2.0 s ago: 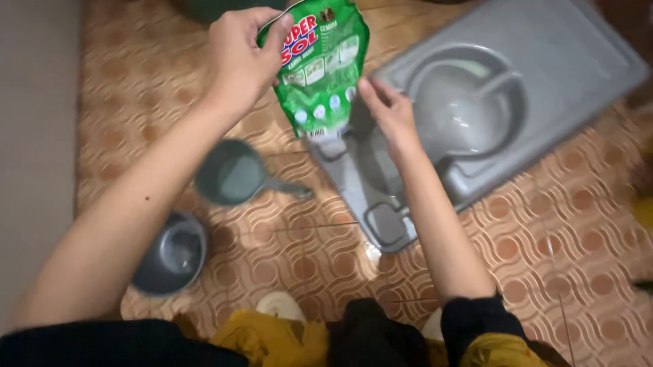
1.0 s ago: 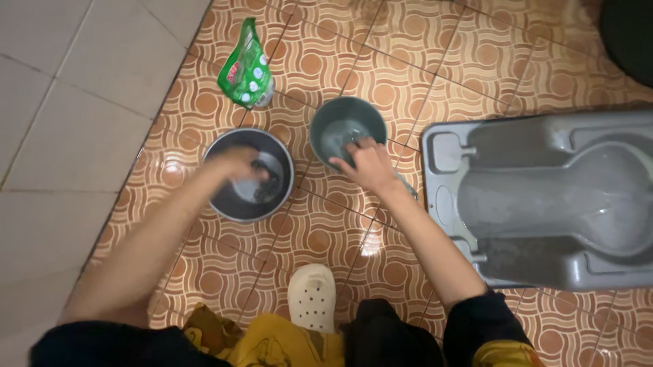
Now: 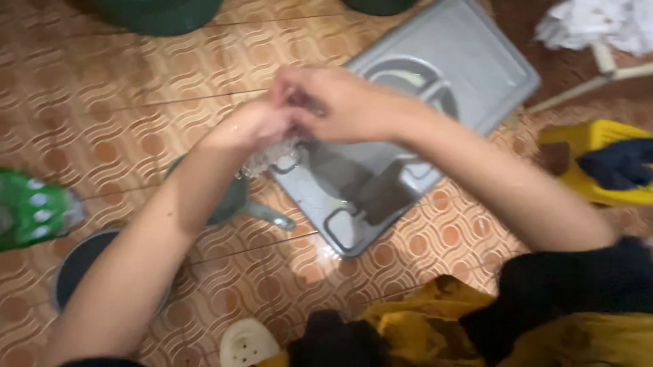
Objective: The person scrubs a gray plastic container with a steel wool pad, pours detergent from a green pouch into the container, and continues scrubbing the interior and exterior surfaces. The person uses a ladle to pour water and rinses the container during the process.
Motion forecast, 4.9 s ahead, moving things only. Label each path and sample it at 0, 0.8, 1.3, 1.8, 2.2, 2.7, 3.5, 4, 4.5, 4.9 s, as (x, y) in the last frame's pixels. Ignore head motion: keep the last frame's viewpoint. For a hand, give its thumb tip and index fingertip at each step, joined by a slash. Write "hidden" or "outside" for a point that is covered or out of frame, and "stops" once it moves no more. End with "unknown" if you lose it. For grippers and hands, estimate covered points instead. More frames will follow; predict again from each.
steel wool pad: (304, 106) (465, 147) (502, 122) (535, 103) (491, 138) (513, 141) (506, 147) (518, 145) (518, 137) (506, 120)
large gray plastic container: (413, 127) (412, 104) (406, 113) (411, 115) (411, 116) (413, 118) (418, 120) stops
left hand: (314, 116)/(320, 102) (431, 189)/(417, 146) (403, 197)/(398, 151) (393, 201)/(395, 153) (425, 184)/(423, 143) (440, 179)/(436, 149) (437, 181)/(435, 152) (440, 181)/(436, 152) (439, 183)/(435, 152) (445, 181)/(439, 152)
right hand: (288, 122)/(279, 109) (450, 167)/(447, 153) (465, 143)/(462, 134) (501, 120)/(504, 113) (461, 170)/(457, 156) (479, 169)/(485, 155) (468, 178)/(475, 161) (479, 175)/(483, 157) (482, 152)/(491, 137) (474, 136)/(474, 119)

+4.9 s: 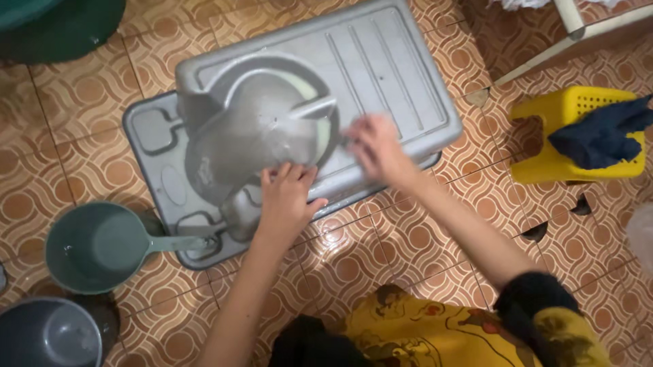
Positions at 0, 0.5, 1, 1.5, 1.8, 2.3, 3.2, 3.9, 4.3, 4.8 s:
steel wool pad: (354, 134) (344, 93) (348, 38) (374, 25) (363, 25) (386, 79) (287, 95) (257, 160) (264, 154) (313, 125)
large gray plastic container: (294, 127) (280, 127) (263, 132) (276, 122) (280, 126) (254, 111) (220, 108) (219, 102) (218, 102) (223, 101)
left hand: (326, 203)/(314, 169) (322, 202)/(311, 168) (303, 208)/(299, 163) (309, 205)/(299, 167) (302, 210)/(297, 169) (190, 170)/(205, 125) (204, 167)/(177, 118) (208, 160)/(186, 110) (208, 159)/(189, 110) (208, 159)/(192, 110)
right hand: (351, 144)/(344, 126) (351, 106)/(342, 91) (342, 36)/(353, 9) (368, 19)/outside (361, 18)/(370, 0) (376, 78)/(397, 66) (279, 106)/(273, 97) (270, 155)/(263, 146) (271, 162)/(260, 158) (304, 141)/(300, 135)

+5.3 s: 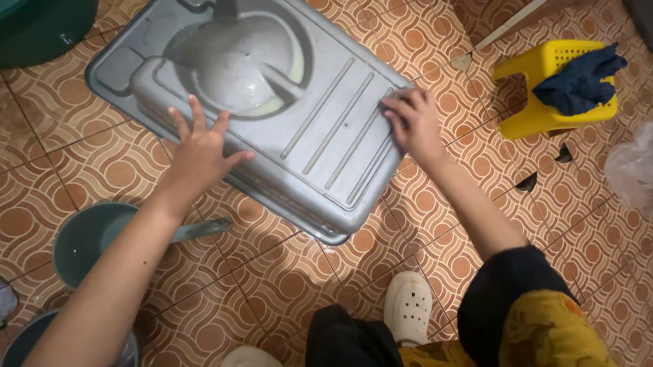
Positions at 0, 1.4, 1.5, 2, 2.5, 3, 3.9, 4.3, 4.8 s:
steel wool pad: (394, 104) (292, 165) (255, 139) (313, 212) (198, 136) (260, 152) (381, 200) (393, 195) (399, 192)
large gray plastic container: (255, 97) (252, 107) (248, 109) (264, 121) (265, 121) (265, 113) (305, 93) (300, 95) (301, 89)
left hand: (252, 162)/(225, 113) (248, 158)/(221, 111) (247, 159)/(222, 112) (215, 141)/(186, 89) (189, 119)/(187, 98) (210, 124)/(187, 91) (347, 195)/(363, 161) (350, 192)/(370, 164) (351, 193)/(371, 166)
right hand: (378, 124)/(372, 111) (286, 183)/(284, 173) (258, 163)/(257, 150) (320, 225)/(314, 211) (212, 149)/(203, 127) (259, 171)/(254, 149) (382, 210)/(387, 200) (388, 199)/(396, 190) (397, 195)/(401, 190)

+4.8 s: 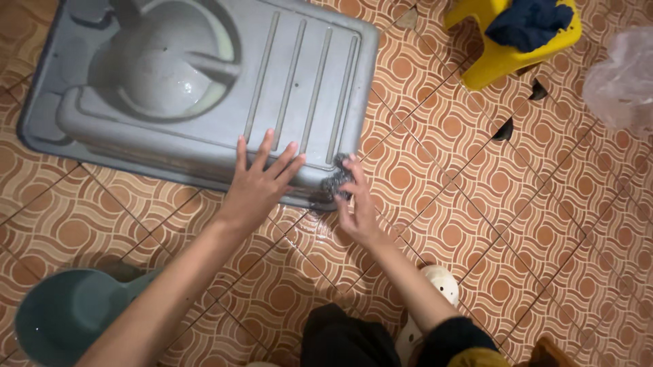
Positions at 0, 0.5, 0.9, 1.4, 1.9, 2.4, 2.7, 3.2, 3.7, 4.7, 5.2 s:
steel wool pad: (339, 178) (332, 159) (352, 30) (350, 53) (334, 114) (322, 109) (324, 114) (336, 107) (332, 98) (279, 204) (283, 204)
large gray plastic container: (202, 92) (205, 87) (208, 84) (193, 103) (179, 115) (166, 104) (169, 101) (164, 97) (159, 103) (179, 135) (177, 137)
left hand: (291, 188)/(303, 156) (289, 187)/(302, 157) (282, 184)/(304, 156) (242, 199)/(283, 170) (260, 232)/(250, 185) (281, 235)/(282, 174) (281, 234)/(280, 174) (282, 232)/(280, 174) (282, 237)/(269, 169) (270, 257)/(259, 170) (270, 258)/(259, 171)
right hand: (337, 181)/(339, 176) (332, 169)/(332, 159) (350, 38)/(353, 18) (344, 60)/(350, 35) (318, 127)/(329, 107) (315, 123)/(320, 101) (319, 127)/(323, 94) (326, 117)/(328, 87) (328, 120)/(335, 87) (304, 207)/(280, 200) (310, 204)/(285, 194)

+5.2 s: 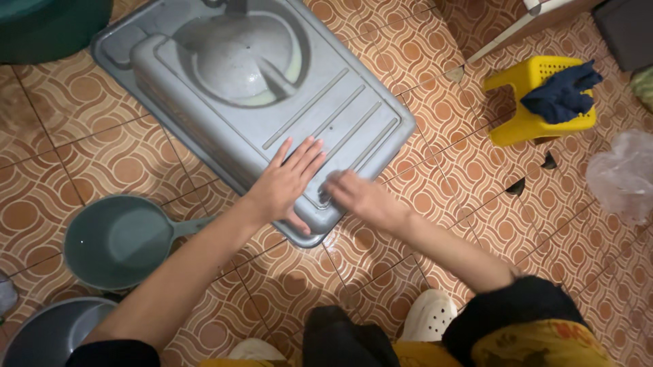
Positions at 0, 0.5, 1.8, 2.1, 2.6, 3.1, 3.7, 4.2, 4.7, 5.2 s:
steel wool pad: (331, 188) (356, 72) (274, 141) (265, 147) (205, 125) (279, 171) (305, 171) (248, 133) (255, 131) (285, 157)
large gray plastic container: (260, 104) (265, 99) (257, 108) (249, 121) (253, 115) (246, 116) (267, 133) (298, 126) (305, 131) (331, 133)
left hand: (306, 235)/(319, 152) (316, 231)/(322, 150) (365, 216)/(351, 172) (242, 166)/(230, 155) (153, 95)/(150, 85) (163, 97)/(147, 87) (227, 149)/(191, 121) (267, 170)/(236, 146) (273, 190)/(243, 168) (223, 204)/(196, 198)
right hand: (354, 193)/(336, 178) (357, 79)/(358, 66) (288, 142)/(277, 127) (278, 157)/(260, 141) (219, 139)/(188, 135) (300, 181)/(262, 175) (326, 178)/(293, 172) (257, 136)/(242, 124) (255, 138)/(249, 125) (295, 160)/(280, 153)

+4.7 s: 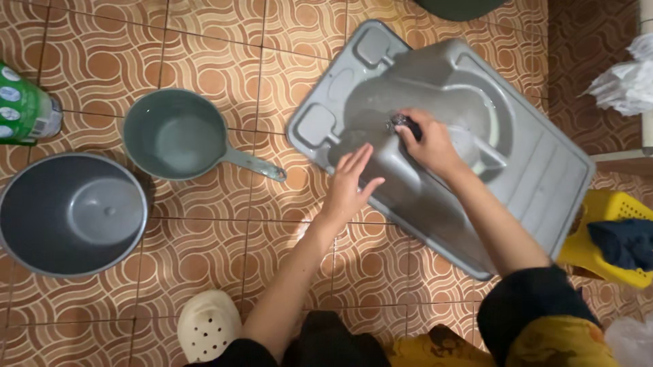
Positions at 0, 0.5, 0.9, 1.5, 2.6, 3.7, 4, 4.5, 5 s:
steel wool pad: (402, 125) (403, 160) (356, 135) (324, 150) (348, 173) (468, 167) (440, 196) (417, 180) (459, 201)
large gray plastic container: (444, 151) (449, 163) (444, 157) (441, 157) (448, 161) (451, 171) (450, 173) (460, 169) (458, 167)
left hand: (381, 181)/(367, 148) (316, 165)/(298, 146) (313, 167)/(296, 143) (311, 167)/(294, 142) (313, 170)/(297, 145) (315, 171)/(301, 147) (315, 166)/(305, 147) (415, 235)/(400, 178) (414, 232)/(399, 176)
right hand: (399, 131)/(400, 117) (410, 167)/(401, 154) (365, 152)/(358, 150) (338, 151)/(331, 152) (354, 180)/(350, 173) (475, 188)/(467, 167) (460, 210)/(451, 190) (432, 209)/(421, 189) (463, 218)/(450, 204)

